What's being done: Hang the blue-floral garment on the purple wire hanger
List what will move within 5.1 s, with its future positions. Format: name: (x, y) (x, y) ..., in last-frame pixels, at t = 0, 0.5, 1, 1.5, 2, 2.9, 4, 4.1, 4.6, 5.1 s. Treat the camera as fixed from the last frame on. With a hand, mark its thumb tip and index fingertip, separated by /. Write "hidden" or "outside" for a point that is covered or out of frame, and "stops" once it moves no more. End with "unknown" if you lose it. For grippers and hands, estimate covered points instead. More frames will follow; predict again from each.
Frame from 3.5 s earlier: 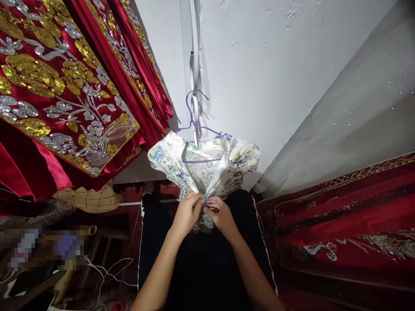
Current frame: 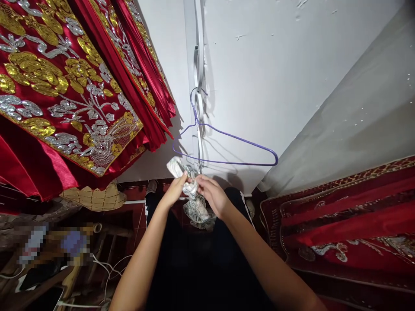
blue-floral garment: (193, 197) (189, 219) (177, 225) (168, 219) (173, 206) (200, 194) (211, 189) (215, 184) (226, 175) (207, 179)
purple wire hanger: (211, 140) (211, 140) (211, 140) (211, 140) (211, 140) (211, 140) (211, 140) (211, 140) (203, 126) (200, 128)
left hand: (189, 173)/(189, 181) (197, 201)/(204, 195) (178, 211)/(176, 192) (164, 193)/(154, 182) (158, 196)/(156, 178) (157, 180)/(156, 185) (156, 139)/(148, 154) (159, 143)/(152, 157) (159, 141)/(156, 147) (140, 143)/(155, 150)
right hand: (197, 180)/(197, 188) (207, 193)/(201, 183) (200, 213)/(206, 218) (187, 233)/(183, 223) (207, 186)/(206, 185) (228, 174)/(221, 171) (258, 166)/(253, 167) (269, 145)/(273, 155) (307, 110)/(281, 126) (280, 145)/(280, 141)

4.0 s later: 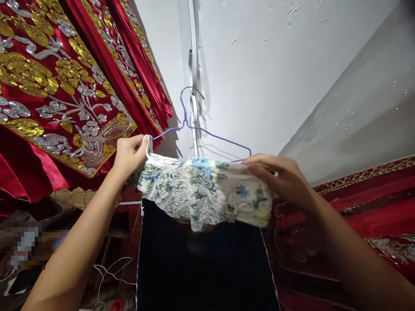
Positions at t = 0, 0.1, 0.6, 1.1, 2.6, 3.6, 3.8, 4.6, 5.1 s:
blue-floral garment: (202, 190) (206, 185) (218, 176) (200, 180) (202, 176) (144, 238) (182, 186) (194, 172) (186, 176)
purple wire hanger: (193, 134) (193, 134) (196, 127) (194, 129) (193, 128) (167, 167) (212, 132) (192, 131) (192, 131)
left hand: (149, 140)/(141, 155) (152, 143)/(144, 158) (153, 142)/(150, 147) (133, 143)/(149, 150) (147, 154)/(149, 158) (194, 150)/(199, 156) unknown
right hand: (248, 168)/(244, 169) (260, 147)/(264, 157) (294, 114)/(271, 129) (271, 147)/(271, 143) (288, 141)/(251, 147) (204, 193)/(206, 157) (232, 176)/(240, 142) (213, 175)/(218, 162) (197, 196)/(197, 212)

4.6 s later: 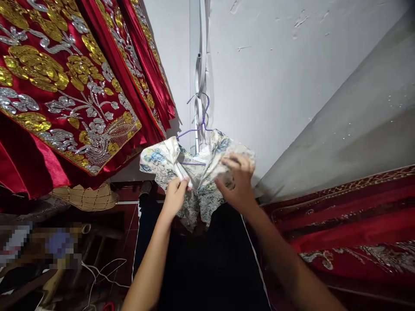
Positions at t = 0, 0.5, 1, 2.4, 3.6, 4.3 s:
blue-floral garment: (196, 175) (188, 179) (199, 175) (206, 179) (222, 207) (224, 208)
left hand: (186, 178)/(189, 189) (192, 206)/(192, 204) (201, 211)/(201, 209) (154, 180)/(157, 184) (217, 188)/(224, 186) (204, 209)/(203, 202)
right hand: (216, 179)/(221, 166) (198, 200)/(198, 216) (198, 204)/(198, 217) (200, 203)/(199, 215) (211, 217)/(218, 220) unknown

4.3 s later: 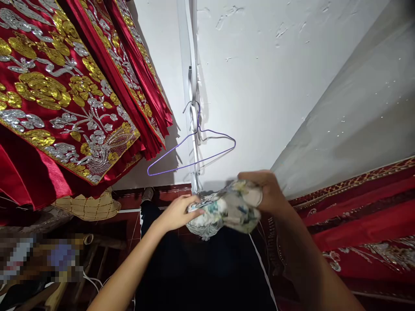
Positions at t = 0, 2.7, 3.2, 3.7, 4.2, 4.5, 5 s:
blue-floral garment: (224, 210) (210, 180) (205, 220) (165, 215) (194, 179) (202, 184) (201, 177)
purple wire hanger: (195, 145) (202, 129) (179, 168) (152, 186) (185, 117) (192, 136) (192, 136)
left hand: (205, 212)/(203, 205) (158, 144)/(158, 145) (191, 169)/(199, 168) (155, 195)/(149, 211) (162, 174)/(165, 165) (199, 201)/(202, 192) (206, 214)/(206, 207)

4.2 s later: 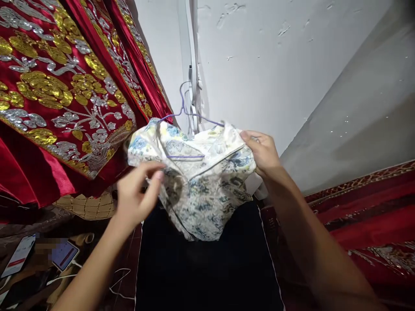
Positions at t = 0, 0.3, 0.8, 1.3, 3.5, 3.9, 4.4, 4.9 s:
blue-floral garment: (195, 179) (202, 184) (201, 178) (206, 184) (196, 200) (180, 214) (208, 248) (189, 205)
purple wire hanger: (185, 117) (193, 136) stops
left hand: (161, 174)/(165, 165) (199, 201)/(202, 192) (206, 215)/(206, 207) (197, 153)/(177, 156) (158, 167)/(160, 159) (180, 209)/(177, 199) (188, 203)/(195, 213) (169, 217)/(164, 221)
right hand: (240, 132)/(237, 137) (252, 153)/(248, 156) (212, 217)/(212, 212) (200, 212)/(206, 218) (238, 196)/(239, 193) (203, 201)/(194, 211) (195, 234)/(196, 236) unknown

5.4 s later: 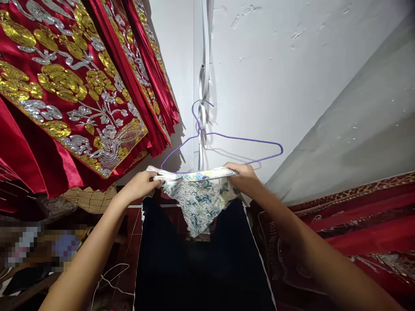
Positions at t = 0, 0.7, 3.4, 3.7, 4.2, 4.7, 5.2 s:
blue-floral garment: (200, 197) (208, 198) (199, 179) (195, 177) (207, 180) (203, 175) (202, 175)
purple wire hanger: (211, 147) (211, 147) (231, 133) (200, 128) (206, 136) stops
left hand: (163, 182)/(158, 186) (169, 160)/(176, 153) (154, 166)/(152, 170) (177, 184)/(175, 183) (196, 173)/(195, 179) (204, 188)/(204, 189) (209, 204)/(216, 202)
right hand: (230, 176)/(222, 177) (241, 182)/(237, 167) (245, 183)/(257, 151) (228, 166)/(232, 135) (226, 178)/(234, 156) (206, 188)/(206, 181) (211, 204)/(212, 211)

